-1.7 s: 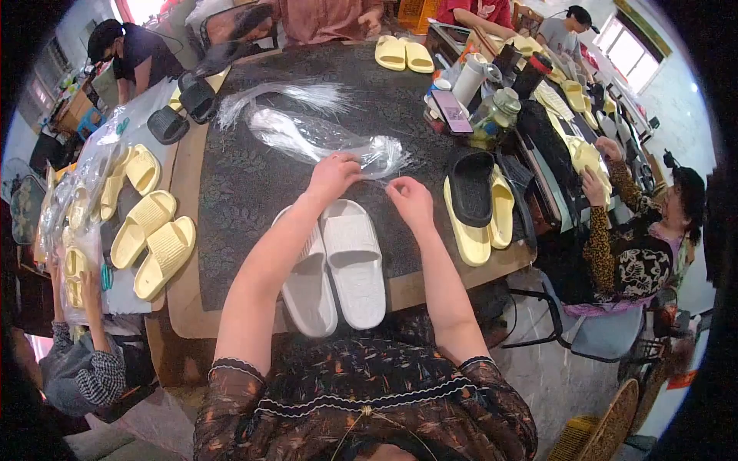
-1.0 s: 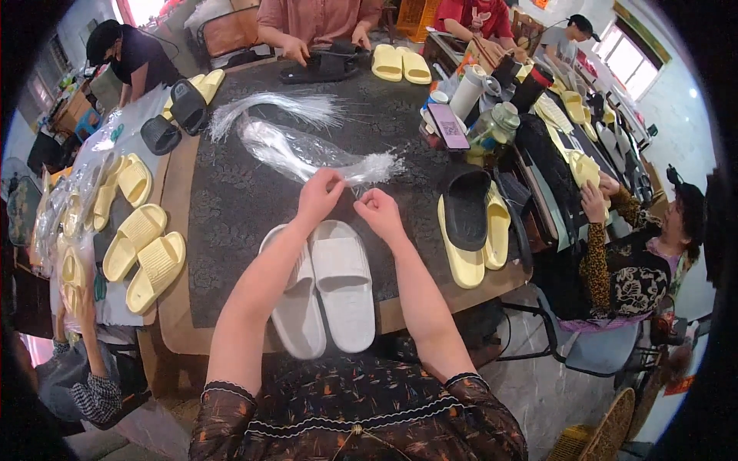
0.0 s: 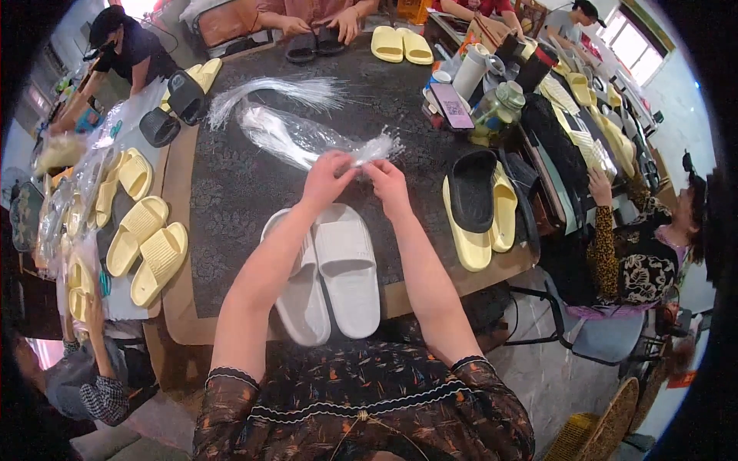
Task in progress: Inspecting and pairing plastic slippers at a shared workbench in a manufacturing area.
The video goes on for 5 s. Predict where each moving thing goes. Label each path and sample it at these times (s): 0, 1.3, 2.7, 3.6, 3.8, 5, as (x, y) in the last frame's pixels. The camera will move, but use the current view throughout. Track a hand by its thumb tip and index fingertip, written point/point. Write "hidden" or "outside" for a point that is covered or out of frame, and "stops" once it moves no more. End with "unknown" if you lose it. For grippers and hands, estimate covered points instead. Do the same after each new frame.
bagged bundle of clear plastic ties: (311, 143) (312, 143) (309, 142) (305, 139) (314, 143) (307, 122)
left hand: (355, 171)/(351, 161) (346, 164)/(345, 161) (342, 164)/(340, 159) (337, 165)/(333, 157) (345, 188)/(350, 164) (280, 233)/(277, 217)
right hand: (367, 165)/(364, 165) (360, 170)/(359, 165) (378, 174)/(378, 176) (502, 197)/(497, 202) (562, 292)/(554, 296) (327, 311)/(334, 313)

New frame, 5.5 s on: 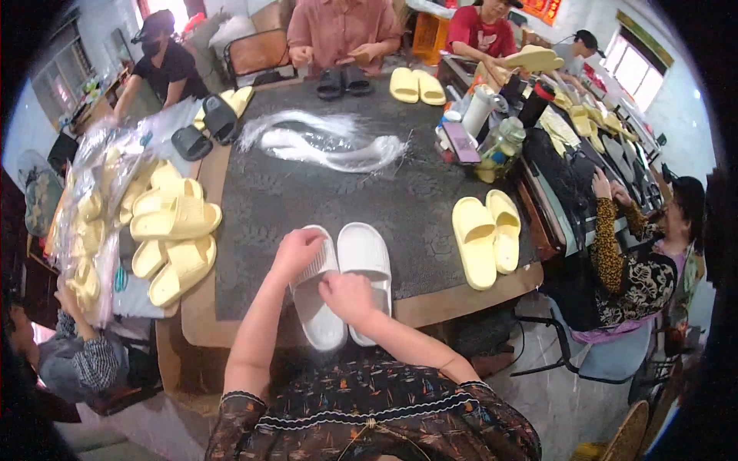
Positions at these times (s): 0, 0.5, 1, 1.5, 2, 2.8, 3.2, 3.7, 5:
light grey slipper (right foot): (367, 272) (367, 272) (367, 272) (369, 275) (375, 282) (369, 292) stops
thin clear plastic tie: hidden (368, 253) (350, 260) (356, 259) (360, 269) (341, 228) (336, 221) stops
left hand: (320, 240)/(322, 236) (306, 222)/(306, 213) (310, 220)/(315, 218) (357, 236)/(354, 238) (365, 250)/(364, 251) (331, 216)/(337, 213) (329, 214)/(335, 211) (328, 216)/(330, 211) (331, 218)/(337, 217)
right hand: (321, 283)/(330, 285) (424, 283)/(424, 286) (393, 282)/(392, 287) (354, 279)/(351, 279) (364, 287)/(363, 278) (355, 254)/(359, 249) (340, 226)/(341, 225) stops

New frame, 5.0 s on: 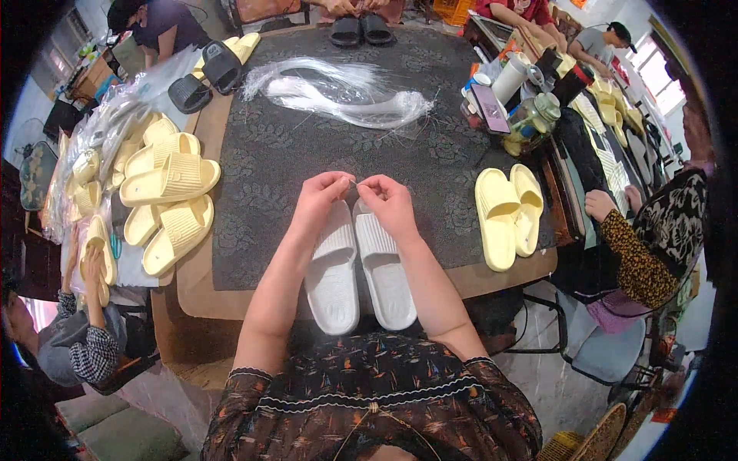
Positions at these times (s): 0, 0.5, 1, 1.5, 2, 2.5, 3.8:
left hand: (347, 180)/(353, 179) (359, 195)/(360, 190) (353, 185)/(357, 181) (351, 182)/(353, 181) (349, 183)/(353, 181) (351, 183)/(355, 181) (353, 192)/(355, 193)

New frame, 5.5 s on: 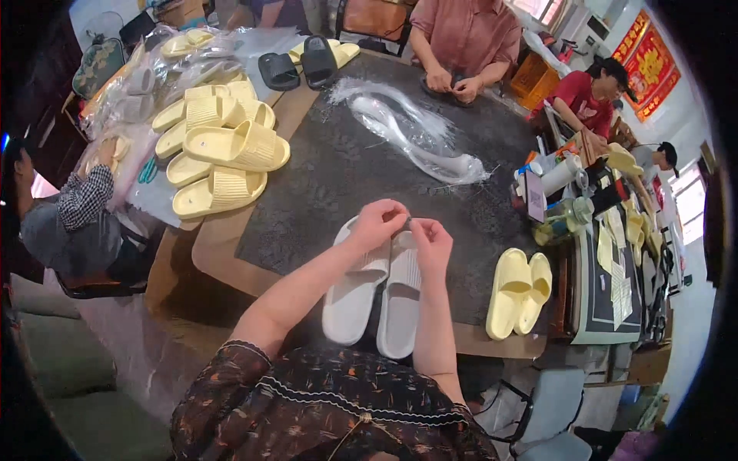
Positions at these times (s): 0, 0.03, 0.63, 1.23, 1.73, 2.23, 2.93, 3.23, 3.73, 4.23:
light grey slipper (left foot): (353, 285) (353, 285) (353, 285) (382, 284) (523, 286) (536, 282) stops
light grey slipper (right foot): (400, 297) (400, 297) (407, 290) (432, 287) (557, 298) (560, 291) stops
yellow slipper (left foot): (246, 116) (246, 116) (246, 116) (394, 181) (410, 200) (401, 197) (359, 256) stops
yellow slipper (right foot): (236, 148) (236, 148) (236, 144) (390, 216) (389, 270) (383, 269) (398, 275) stops
left hand: (403, 217)/(404, 216) (402, 216)/(403, 214) (263, 155)/(258, 147) (390, 240)/(400, 209) (385, 298)/(396, 293) (377, 203)/(386, 185) (372, 273)/(367, 269) (368, 285)/(371, 275) (365, 286)/(378, 284) (368, 290)/(380, 287)
right hand: (414, 222)/(414, 222) (413, 223)/(413, 221) (392, 319)/(406, 315) (403, 288)/(414, 296) (539, 290)/(543, 300) (501, 296)/(519, 288) (421, 259)/(437, 244) (424, 258)/(436, 246) (426, 260)/(436, 251) (431, 258)/(441, 249)

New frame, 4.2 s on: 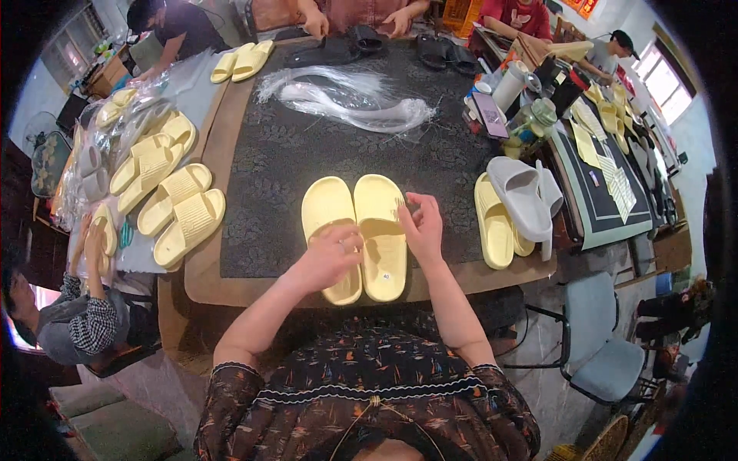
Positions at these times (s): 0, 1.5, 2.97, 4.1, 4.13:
thin clear plastic tie: (352, 245) (368, 189) stops
left hand: (351, 262)/(361, 255) (361, 195)/(359, 190) stops
right hand: (402, 210)/(410, 197) (376, 188)/(376, 184) stops

